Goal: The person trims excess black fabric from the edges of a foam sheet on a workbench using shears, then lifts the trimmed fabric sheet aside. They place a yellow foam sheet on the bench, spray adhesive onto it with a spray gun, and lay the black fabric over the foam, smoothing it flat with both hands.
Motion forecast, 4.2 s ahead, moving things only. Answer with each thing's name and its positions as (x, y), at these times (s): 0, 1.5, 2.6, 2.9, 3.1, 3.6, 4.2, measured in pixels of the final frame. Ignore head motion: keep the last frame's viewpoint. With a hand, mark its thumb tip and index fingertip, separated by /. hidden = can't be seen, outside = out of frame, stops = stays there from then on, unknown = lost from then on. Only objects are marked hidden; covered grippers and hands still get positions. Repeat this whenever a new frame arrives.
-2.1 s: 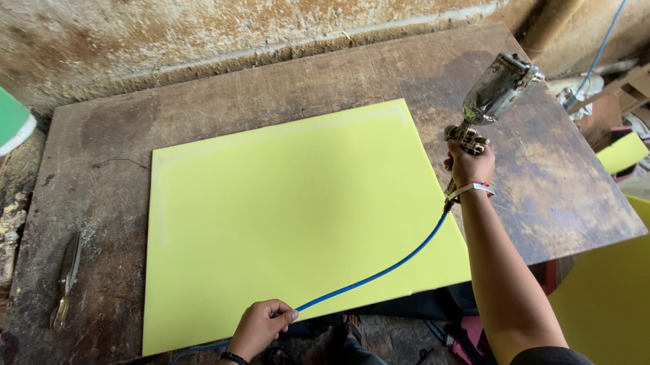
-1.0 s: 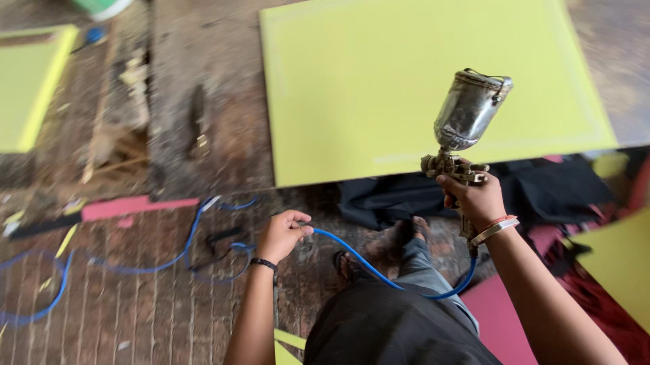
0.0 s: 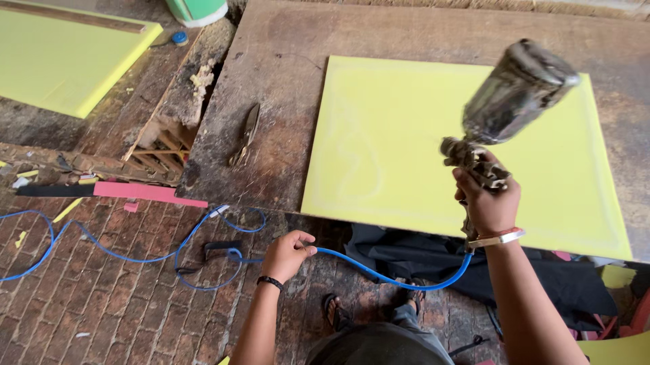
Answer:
metal spray gun: (495, 120) outside outside outside outside (513, 95) (398, 103)
blue air hose: (381, 278) (435, 279) (469, 348) (467, 292) (457, 295) (399, 275) (350, 273)
left hand: (314, 249)/(310, 240) (398, 237)/(393, 228) (467, 267)/(461, 255) (449, 249)/(441, 242) (430, 248)/(422, 240) (340, 248)/(332, 237) (246, 253)/(244, 243)
right hand: (458, 172)/(473, 149) (599, 181)/(617, 163) outside outside outside (482, 150)/(491, 130) (388, 151)/(396, 139)

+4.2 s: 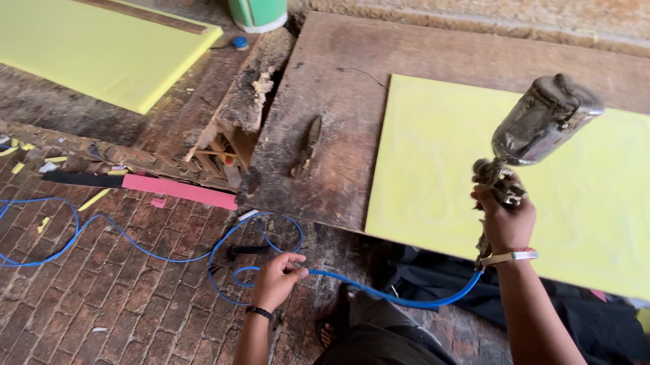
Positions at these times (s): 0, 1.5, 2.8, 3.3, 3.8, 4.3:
metal spray gun: (521, 144) (270, 91) stops
blue air hose: (386, 296) (288, 246) stops
black fabric sheet: (467, 289) (467, 289) (499, 320) (501, 321) (531, 336) outside
left hand: (306, 271)/(303, 260) (251, 227)/(257, 224) (407, 288)/(408, 270) (409, 282)/(409, 269) (415, 299)/(420, 289) outside/(443, 356)
right hand: (482, 187)/(488, 174) (360, 259)/(371, 254) outside outside outside outside

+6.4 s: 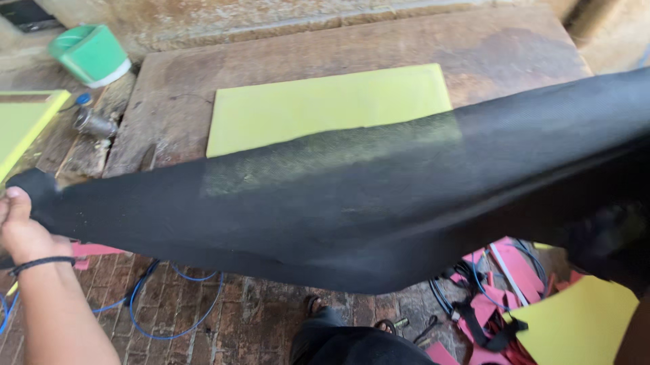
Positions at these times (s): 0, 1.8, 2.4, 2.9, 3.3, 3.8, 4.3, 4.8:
black fabric sheet: (366, 198) (318, 139) (306, 132) (269, 146) (269, 146) (298, 154) (339, 177) (373, 164)
left hand: (12, 187)/(20, 189) (194, 106)/(186, 105) (219, 117)/(213, 119) (198, 218)/(203, 226) (172, 228)/(174, 230) (186, 241)/(176, 231) (277, 161)/(270, 139) (341, 193)/(338, 164)
right hand: outside/(635, 105) (403, 76)/(423, 66) (222, 124)/(224, 107) (222, 119)/(222, 103) (218, 163)/(214, 146) (214, 254)/(212, 235) (369, 281)/(377, 279) (478, 263)/(486, 270)

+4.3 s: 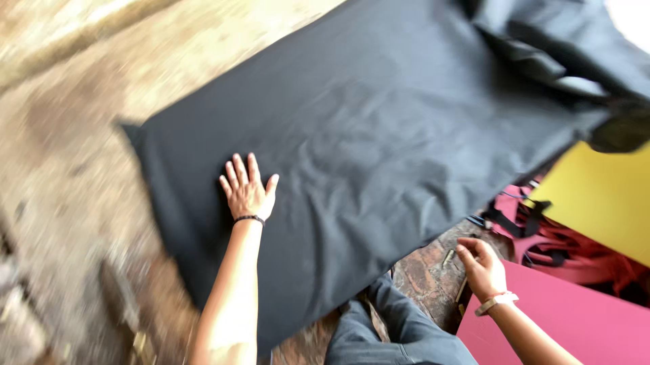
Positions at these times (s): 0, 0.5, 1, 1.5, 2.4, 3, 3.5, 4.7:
black fabric sheet: (366, 157) (397, 123) (414, 113) (420, 112) (401, 101) (398, 90) (409, 66) (406, 90)
left hand: (280, 174)/(251, 151) (380, 174)/(358, 142) (383, 153)/(351, 133) (455, 121)/(430, 93) (406, 70)/(374, 53) (404, 66)/(372, 50) (424, 10)/outside (361, 50)/(338, 32)
right hand: (456, 249)/(457, 242) (546, 175)/(545, 176) (580, 132)/(583, 137) (602, 129)/(604, 137) outside outside outside (439, 70)/(451, 39)

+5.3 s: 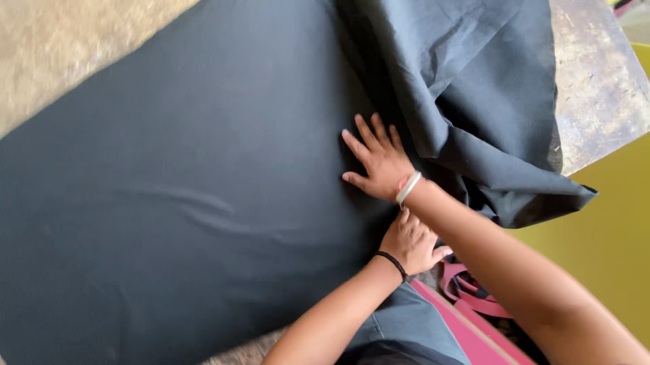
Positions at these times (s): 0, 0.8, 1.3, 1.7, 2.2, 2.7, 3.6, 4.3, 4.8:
black fabric sheet: (264, 172) (225, 160) (206, 182) (167, 176) (182, 170) (158, 161) (244, 115) (294, 126) (287, 163)
left hand: (446, 246)/(439, 208) (130, 293)/(89, 310) (188, 278)/(153, 265) (114, 303)/(70, 299) (106, 210)/(72, 186) (36, 147)/outside (221, 109)/(179, 79) (295, 71)/(264, 30) (314, 115)/(287, 73)
right hand: (351, 168)/(354, 126) (357, 139)/(360, 95) (196, 345)/(182, 310) (206, 212)/(204, 172) (115, 171)/(103, 129) (59, 151)/(44, 110) (209, 73)/(208, 28) (307, 68)/(346, 26) (395, 218)/(437, 188)

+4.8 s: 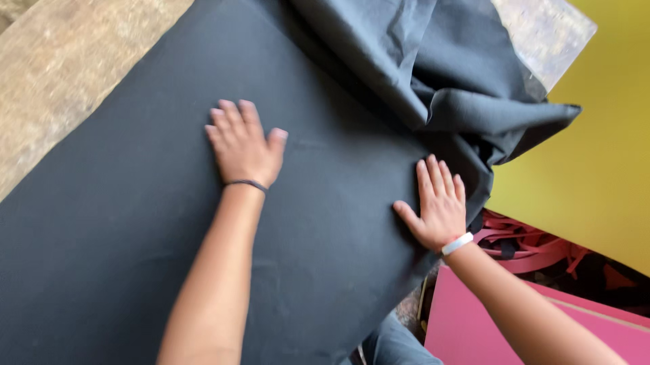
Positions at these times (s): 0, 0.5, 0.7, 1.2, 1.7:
black fabric sheet: (274, 188) (238, 229) (230, 213) (195, 204) (169, 234)
left hand: (285, 134)/(247, 103) (370, 236)/(335, 204) (254, 298)/(208, 295) outside outside
right hand: (397, 205)/(424, 162) (387, 174)/(408, 132) (375, 159)/(398, 122) (344, 176)/(344, 136) (129, 337)/(107, 289)

